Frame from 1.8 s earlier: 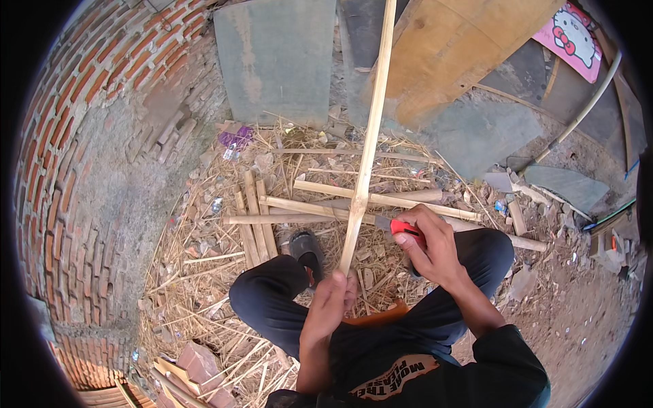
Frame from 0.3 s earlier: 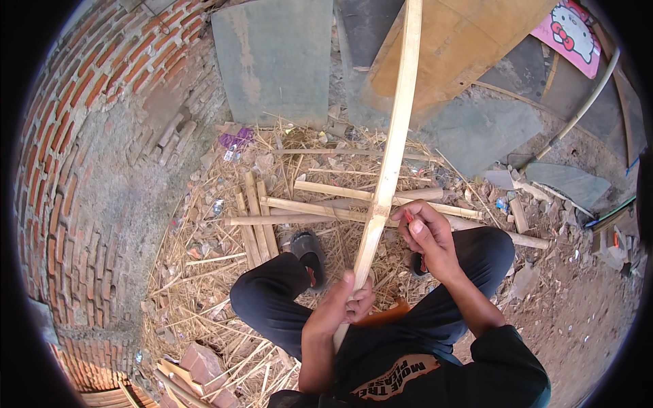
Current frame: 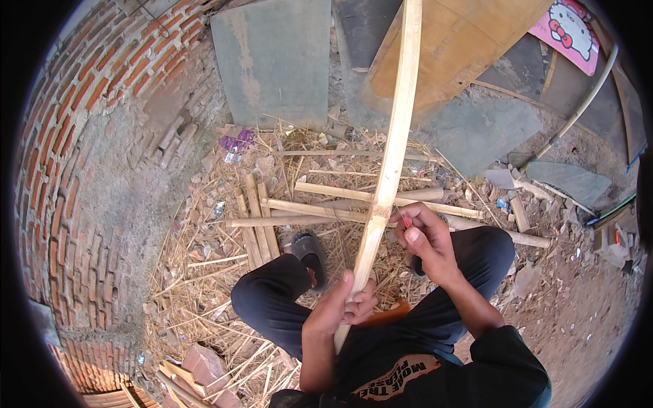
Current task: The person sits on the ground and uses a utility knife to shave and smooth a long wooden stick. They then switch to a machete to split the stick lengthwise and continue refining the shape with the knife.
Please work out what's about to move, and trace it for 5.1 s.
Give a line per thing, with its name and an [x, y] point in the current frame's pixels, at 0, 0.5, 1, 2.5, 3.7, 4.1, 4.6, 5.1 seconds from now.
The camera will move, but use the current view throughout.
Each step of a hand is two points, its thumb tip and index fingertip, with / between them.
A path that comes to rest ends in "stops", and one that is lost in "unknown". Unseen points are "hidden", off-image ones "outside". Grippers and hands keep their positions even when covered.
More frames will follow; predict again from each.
long pale bamboo stick: [389, 175] [390, 154] [386, 153] [379, 152] [373, 151] [383, 152] [336, 146] [386, 165]
red utility knife: [407, 221] [369, 277] [375, 255] [374, 250] [371, 244] [368, 245] [416, 232] [384, 230]
left hand: [343, 268]/[355, 302] [368, 282]/[373, 279] [361, 275]/[364, 280] [355, 291]/[358, 289] [353, 289]/[356, 295] [343, 286]/[335, 290] [321, 273]/[315, 281] [342, 268]/[327, 275]
right hand: [404, 230]/[394, 220] [369, 286]/[371, 267] [373, 266]/[377, 248] [371, 258]/[375, 239] [369, 253]/[374, 234] [369, 256]/[373, 237] [381, 251]/[375, 232] [363, 242]/[362, 234]

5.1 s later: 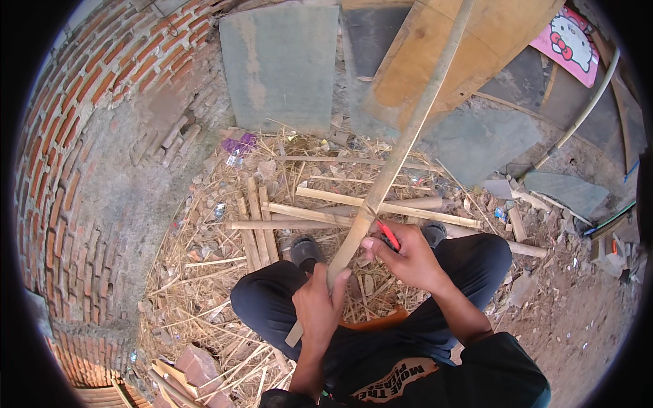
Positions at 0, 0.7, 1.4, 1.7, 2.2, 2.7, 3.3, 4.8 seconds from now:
long pale bamboo stick: [390, 171] [408, 184] [407, 158] [363, 160] [383, 160] [386, 160] [382, 159] [389, 176]
red utility knife: [387, 234] [395, 257] [420, 225] [398, 239] [363, 262] [379, 237] [371, 246] [391, 244]
left hand: [344, 271]/[329, 277] [345, 288]/[334, 291] [323, 284]/[319, 303] [321, 272]/[332, 302] [338, 276]/[349, 299] [351, 281]/[354, 308] [337, 284]/[343, 309] [362, 271]/[355, 268]
right hand: [366, 245]/[364, 237] [389, 265]/[379, 256] [409, 245]/[409, 228] [393, 251]/[397, 233] [365, 273]/[367, 254] [379, 246]/[384, 229] [367, 260]/[372, 241] [384, 257]/[390, 238]

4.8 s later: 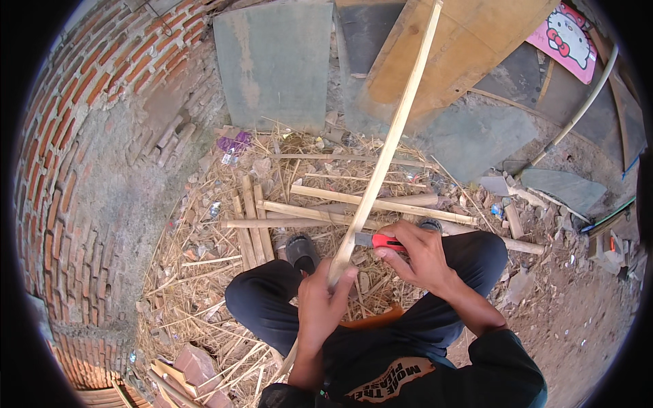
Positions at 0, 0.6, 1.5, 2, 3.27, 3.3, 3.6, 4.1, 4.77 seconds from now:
long pale bamboo stick: [380, 173] [391, 173] [424, 185] [390, 161] [394, 171] [395, 170] [424, 187] [398, 152] [399, 153]
red utility knife: [383, 242] [366, 258] [449, 169] [371, 265] [381, 243] [381, 243] [473, 122] [377, 261] [365, 267]
left hand: [353, 269]/[347, 266] [362, 272]/[349, 271] [355, 304]/[348, 299] [355, 277]/[349, 268] [355, 279]/[350, 275] [355, 280]/[349, 275] [352, 312]/[352, 313] [355, 283]/[354, 278] [363, 276]/[359, 276]
right hand: [375, 255]/[382, 236] [367, 269]/[370, 248] [443, 170]/[446, 170] [368, 277]/[372, 257] [379, 251]/[384, 232] [379, 250]/[385, 232] [468, 133]/[465, 138] [370, 273]/[376, 255] [365, 277]/[369, 259]

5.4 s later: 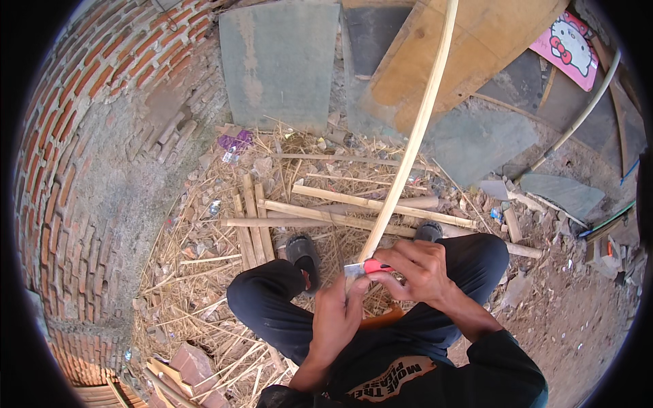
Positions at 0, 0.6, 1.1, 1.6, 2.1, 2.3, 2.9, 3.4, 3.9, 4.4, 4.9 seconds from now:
long pale bamboo stick: [410, 153] [408, 154] [414, 177] [413, 181] [419, 169] [405, 185] [390, 178] [391, 181] [401, 194] [383, 219] [387, 158]
red utility knife: [372, 266] [373, 264] [425, 186] [447, 153] [442, 178] [439, 179] [379, 250] [384, 246] [437, 157] [469, 107] [393, 240]
left hand: [362, 276]/[362, 284] [361, 284]/[357, 282] [359, 303]/[353, 301] [339, 306]/[342, 325] [359, 289]/[353, 276] [366, 276]/[365, 272] [370, 261]/[361, 257] [364, 267]/[359, 267] [357, 302]/[350, 304] [330, 333]/[328, 339] [349, 274]/[346, 286]
right hand: [372, 274]/[378, 257] [372, 272]/[379, 254] [415, 192]/[421, 180] [445, 155]/[436, 156] [413, 185]/[413, 179] [411, 183]/[412, 174] [379, 262]/[384, 241] [387, 252]/[391, 233] [432, 161]/[437, 153] [469, 110]/[470, 113] [387, 250]/[390, 234]

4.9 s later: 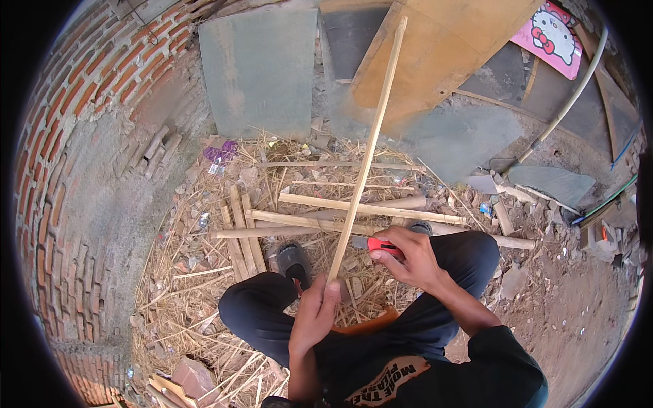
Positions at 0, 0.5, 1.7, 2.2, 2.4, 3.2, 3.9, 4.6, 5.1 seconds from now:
long pale bamboo stick: [367, 163] [381, 161] [378, 199] [374, 209] [354, 197] [364, 194] [364, 197] [367, 216] [362, 203]
red utility knife: [377, 245] [358, 270] [416, 147] [419, 110] [391, 174] [359, 264] [388, 183] [408, 109] [416, 102]
left hand: [336, 282]/[335, 293] [362, 278]/[349, 274] [341, 313]/[336, 318] [335, 326]/[332, 335] [330, 308]/[327, 315] [348, 278]/[341, 287] [340, 307]/[330, 321] [337, 330]/[333, 336] [341, 291]/[329, 266]
right hand: [372, 256]/[375, 240] [359, 281]/[359, 262] [409, 153]/[412, 146] [417, 109]/[413, 118] [389, 182]/[393, 180] [361, 273]/[362, 256] [385, 193]/[390, 179] [402, 112]/[408, 106] [407, 111]/[414, 99]

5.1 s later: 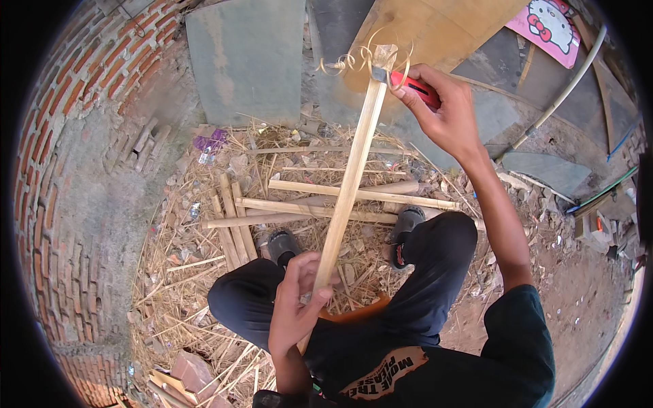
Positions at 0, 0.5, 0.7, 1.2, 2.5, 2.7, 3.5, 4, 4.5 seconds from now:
long pale bamboo stick: [350, 189] [347, 187] [333, 190] [302, 197] [310, 238] [311, 237] [319, 228] [285, 237] [254, 234]
red utility knife: [404, 83] [401, 101] [377, 105] [354, 97] [349, 149] [354, 144] [395, 109] [387, 154] [365, 263]
left hand: [329, 280]/[317, 255] [320, 270]/[324, 253] [311, 274]/[310, 256] [288, 279]/[281, 262] [298, 287]/[297, 274] [299, 287]/[298, 274] [298, 291]/[297, 279] [276, 293]/[275, 283] [254, 294]/[255, 284]
right hand: [395, 92]/[403, 80] [400, 111]/[391, 85] [381, 115]/[370, 94] [353, 111]/[341, 92] [354, 151]/[354, 140] [357, 146]/[358, 135] [374, 108]/[375, 112] [390, 164]/[393, 155] [357, 264]/[357, 247]

